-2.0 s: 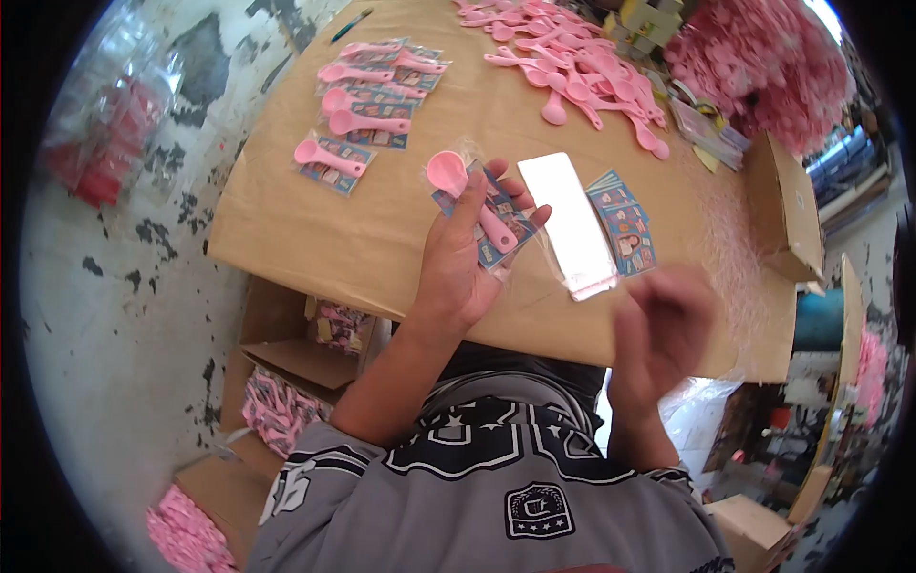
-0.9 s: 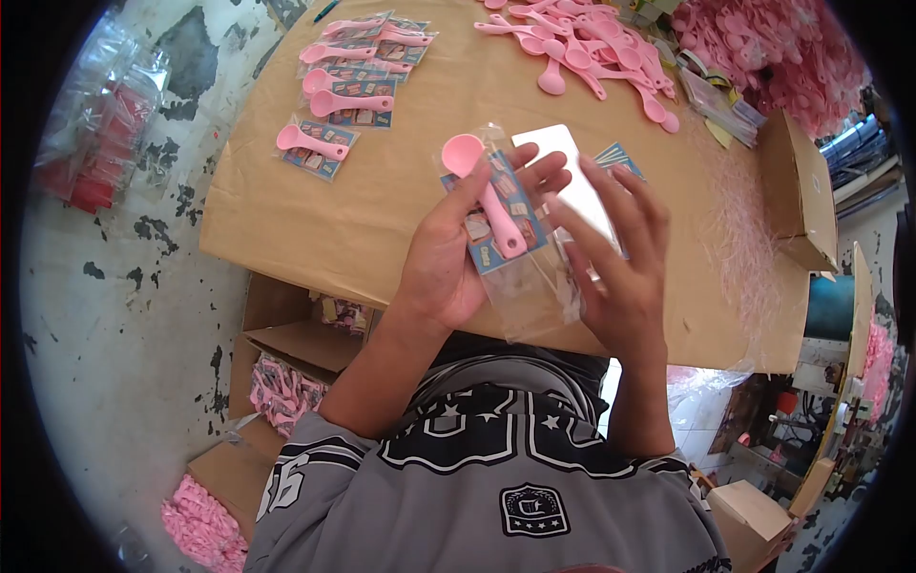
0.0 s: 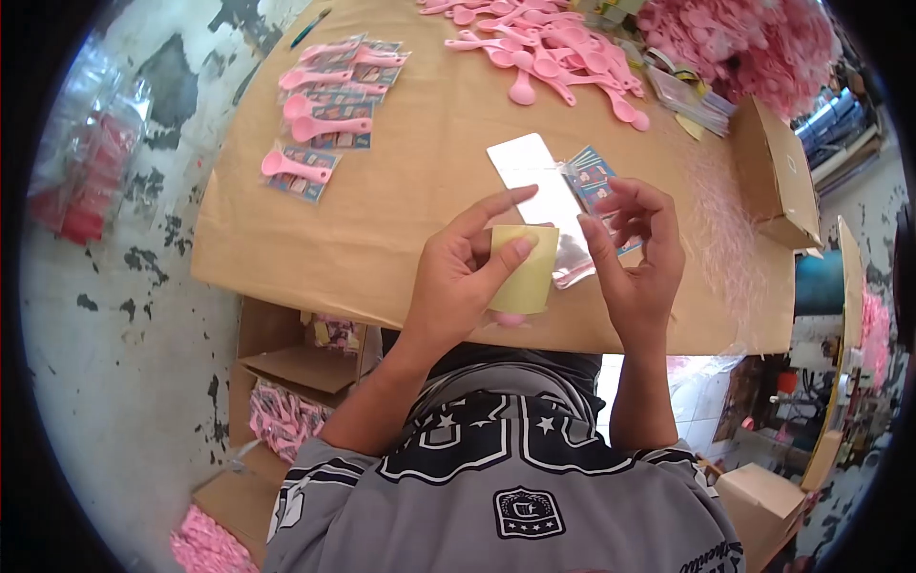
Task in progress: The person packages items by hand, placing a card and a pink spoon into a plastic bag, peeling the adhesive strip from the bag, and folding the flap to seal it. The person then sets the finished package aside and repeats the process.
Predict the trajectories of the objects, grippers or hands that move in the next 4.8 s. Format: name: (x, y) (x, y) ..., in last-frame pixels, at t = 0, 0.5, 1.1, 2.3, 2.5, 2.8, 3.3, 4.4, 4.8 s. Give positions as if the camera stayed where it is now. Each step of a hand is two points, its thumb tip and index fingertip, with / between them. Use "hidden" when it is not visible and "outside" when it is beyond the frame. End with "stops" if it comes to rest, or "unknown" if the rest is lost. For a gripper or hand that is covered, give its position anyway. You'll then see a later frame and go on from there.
packaged pink spoon with card: (521, 268) (544, 289) (507, 253) (513, 253) (351, 159) (307, 159) stops
clear plastic bag: hidden hidden hidden hidden hidden (539, 201) (556, 226) (476, 200) (480, 209)
blue printed card: hidden hidden hidden hidden (612, 194) (612, 194) (612, 194) (656, 199) (571, 227)
left hand: (533, 241)/(533, 194) (559, 278)/(558, 195) (513, 232)/(515, 200) (498, 270)/(509, 221) (356, 196)/(355, 138) (417, 220)/(425, 178) (558, 262)/(558, 244) (518, 208)/(525, 191) (523, 216)/(530, 195)
right hand: (581, 228)/(611, 178) (581, 210)/(586, 188) (592, 218)/(578, 205) (575, 234)/(575, 197) (616, 216)/(615, 195) (574, 265)/(583, 243) (591, 235)/(594, 226) (676, 201)/(670, 203) (601, 237)/(591, 230)

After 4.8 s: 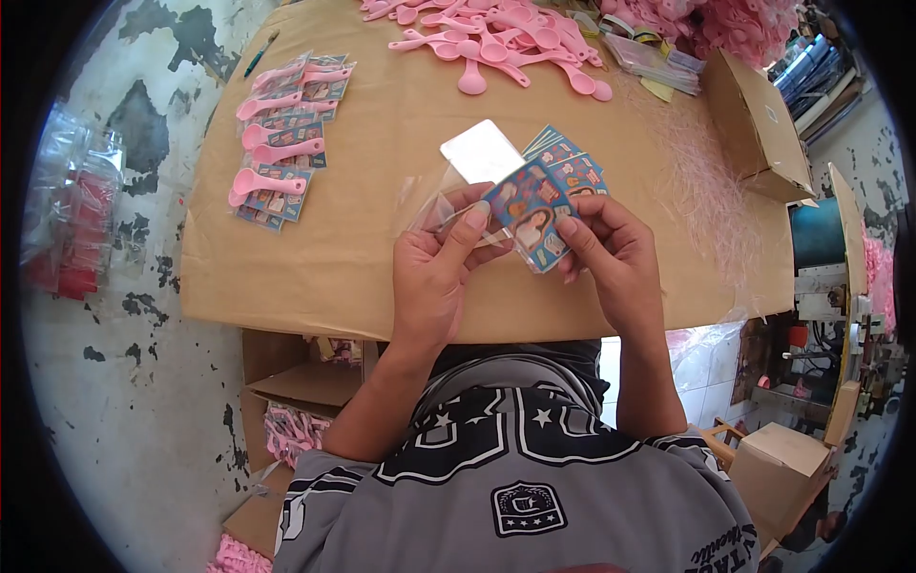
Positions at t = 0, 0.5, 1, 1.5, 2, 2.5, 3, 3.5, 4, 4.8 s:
clear plastic bag: (437, 211) (491, 223) (481, 228) (451, 236) (363, 242) (378, 257) (371, 255) stops
blue printed card: (531, 215) (487, 219) (480, 232) (435, 232) (343, 241) (359, 253) (353, 245) (352, 237) stops
pile of pink plastic spoons: (494, 33) (494, 33) (494, 33) (494, 33) (494, 33) (483, 17) (485, 27) (490, 40) (476, 52) (467, 62)
left hand: (476, 212)/(484, 188) (504, 230)/(511, 202) (454, 199)/(432, 138) (433, 200)/(454, 159) (310, 204)/(333, 182) (336, 222)/(367, 206) (341, 223)/(376, 206) stops
right hand: (564, 221)/(554, 215) (542, 226)/(544, 217) (518, 241)/(517, 236) (480, 248)/(509, 246) (482, 112)/(480, 89) (408, 70)/(412, 43) (351, 20)/outside (374, 18)/outside (379, 2)/outside (383, 1)/(407, 11)

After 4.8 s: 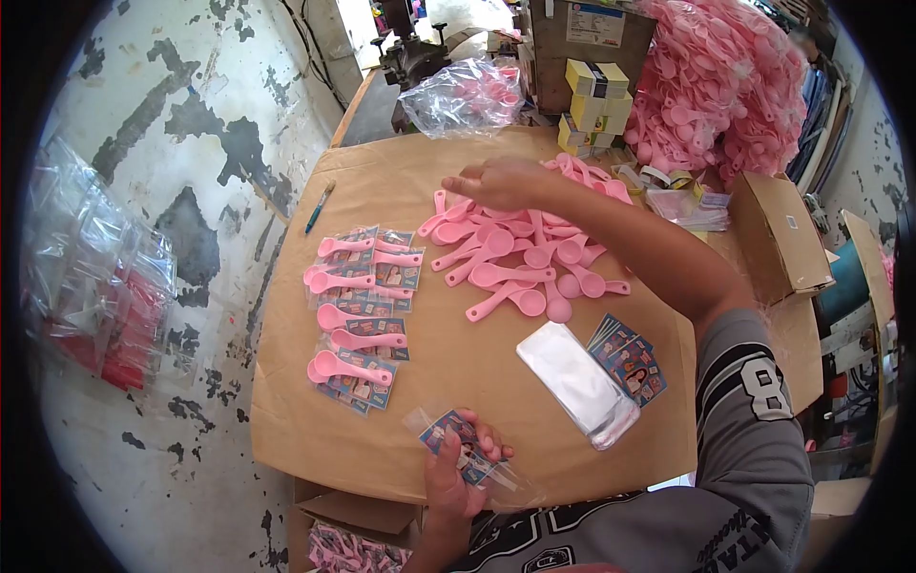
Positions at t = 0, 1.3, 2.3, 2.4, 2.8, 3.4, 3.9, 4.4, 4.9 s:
clear plastic bag: (467, 451) (475, 456) (478, 457) (479, 457) (479, 460) (476, 459) (477, 458) (479, 461) (480, 465)
pink plastic spoon: hidden hidden hidden hidden (618, 213) (618, 213) (618, 213) (593, 185) (582, 183)
right hand: (448, 185)/(467, 185) (529, 179)/(515, 169) (609, 160)/(604, 156) (607, 172)/(604, 168) (640, 169)/(628, 181) unknown

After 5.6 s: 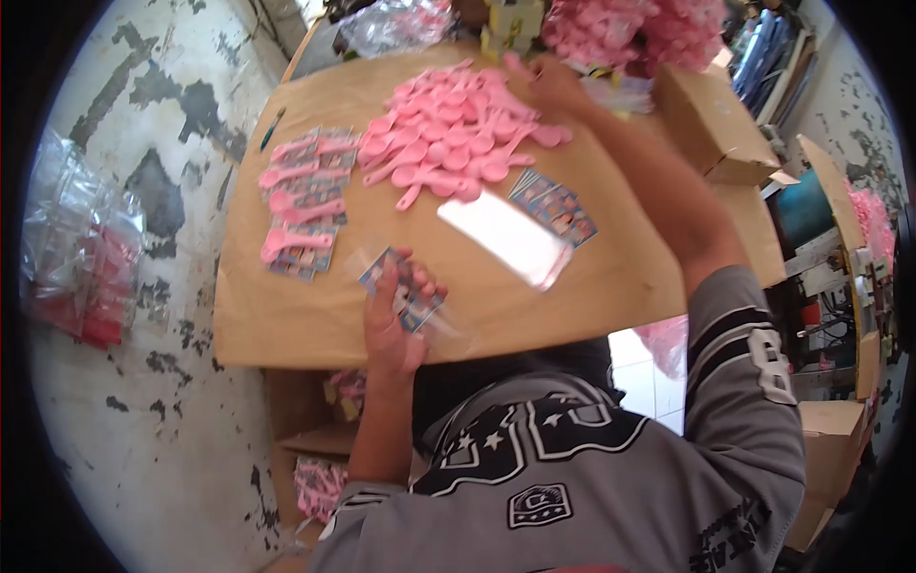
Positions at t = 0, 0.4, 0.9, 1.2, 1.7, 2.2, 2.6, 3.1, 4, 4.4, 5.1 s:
clear plastic bag: (409, 295) (402, 297) (426, 266) (467, 260) (459, 268) (490, 277) (507, 264) (499, 290) (491, 279) (487, 276) (496, 283)
blue printed card: (402, 289) (395, 293) (412, 259) (454, 252) (451, 260) (478, 269) (508, 279) (500, 300) (492, 286) (488, 280) (497, 287)
pink plastic spoon: (518, 67) (539, 144) (491, 286) (461, 239) (441, 239) (472, 246) (513, 238) hidden hidden hidden hidden
left hand: (383, 266)/(409, 251) (370, 267)/(393, 247) (388, 229)/(411, 205) (425, 216)/(452, 191) (423, 218)/(452, 201) (462, 220)/(495, 211) (512, 242)/(512, 215) (504, 269)/(479, 212) (483, 249)/(483, 230) (461, 257)/(462, 232) (470, 261)/(459, 237)
right hand: (517, 76)/(533, 76) (574, 177)/(565, 168) (529, 312)/(517, 291) (513, 280)/(519, 253) (504, 308)/(490, 284) (504, 283)/(482, 271) (519, 260)/(523, 203) (512, 224)/(507, 200) (530, 234)/(521, 229) (505, 237)/(498, 232) (522, 245)/(526, 223)

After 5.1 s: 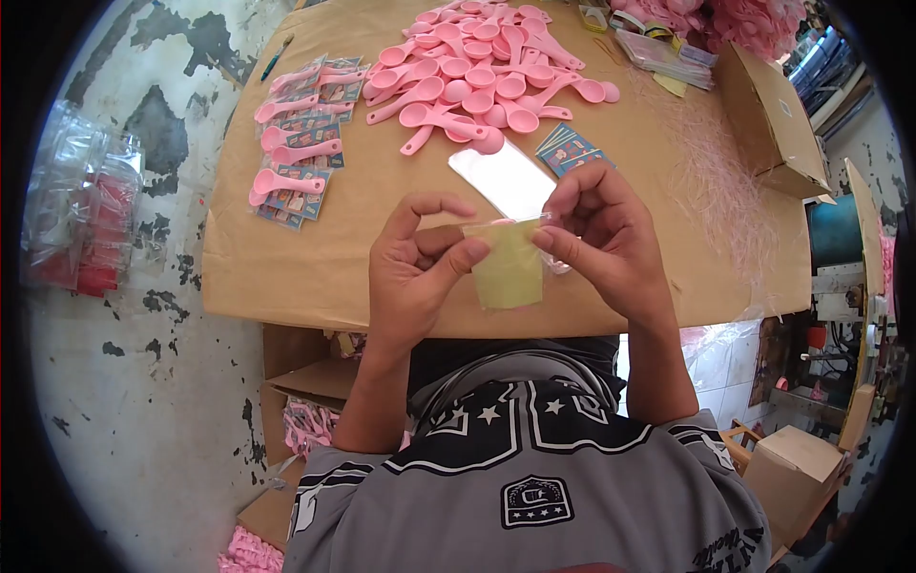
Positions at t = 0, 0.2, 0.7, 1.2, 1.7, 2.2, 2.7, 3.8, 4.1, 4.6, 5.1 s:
clear plastic bag: (507, 261) (477, 263) (243, 191) stops
blue printed card: (507, 264) (477, 263) (349, 225) (246, 197) stops
pink plastic spoon: hidden (495, 318) (229, 195) (239, 201) stops
clear plastic bag: hidden hidden (515, 200) (515, 200) (507, 210) (475, 227) (456, 203) (455, 201) (508, 216) (504, 208) (465, 219)
blue printed card: hidden hidden (590, 177) (590, 177) (590, 177) (596, 180) (598, 186) (534, 228) (524, 216) (497, 199) (473, 227)
left hand: (475, 238)/(467, 204) (442, 231)/(424, 185) (269, 196)/(258, 160) (484, 237)/(492, 207) (502, 232)/(512, 245) (486, 225)/(507, 236) (467, 203)/(478, 189) (474, 205)/(505, 186) (494, 208)/(518, 196) (525, 224)/(536, 191) (469, 201)/(485, 165)
right hand: (544, 228)/(554, 200) (551, 219)/(560, 190) (704, 150)/(719, 126) (570, 233)/(576, 212) (572, 226)/(578, 219) (584, 202)/(601, 190) (618, 187)/(628, 194) (556, 238)/(548, 228) (564, 234)/(559, 214) (548, 216)/(558, 200) (512, 227)/(522, 204)

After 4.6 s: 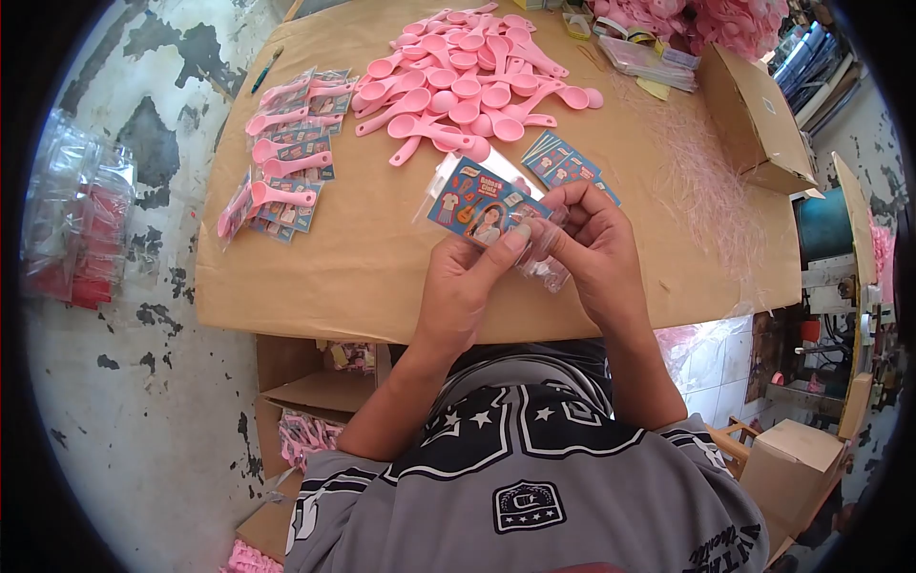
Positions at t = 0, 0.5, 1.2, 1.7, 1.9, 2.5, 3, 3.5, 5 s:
clear plastic bag: (491, 215) (453, 227) (463, 249) (408, 248) (403, 248) (379, 234) (453, 254) (450, 272) (530, 274)
blue printed card: (484, 206) (462, 234) (459, 239) (392, 235) (389, 238) (366, 229) (441, 245) (430, 246) (527, 289)
pink plastic spoon: hidden hidden (498, 114) (498, 114) (519, 109) (469, 254) (424, 247) (393, 264) hidden
left hand: (512, 230)/(522, 198) (457, 208)/(471, 173) (430, 207)/(444, 160) (336, 203)/(368, 177) (328, 214)/(360, 182) (299, 220)/(326, 180) (383, 219)/(421, 181) (376, 210)/(416, 180) (535, 269)/(524, 187)
right hand: (534, 221)/(543, 206) (499, 232)/(509, 211) (478, 263)/(511, 256) (565, 133)/(558, 120) (551, 102)/(538, 83) (527, 282)/(518, 265) (492, 279)/(511, 255) (541, 317)/(523, 307) (556, 199)/(558, 186)

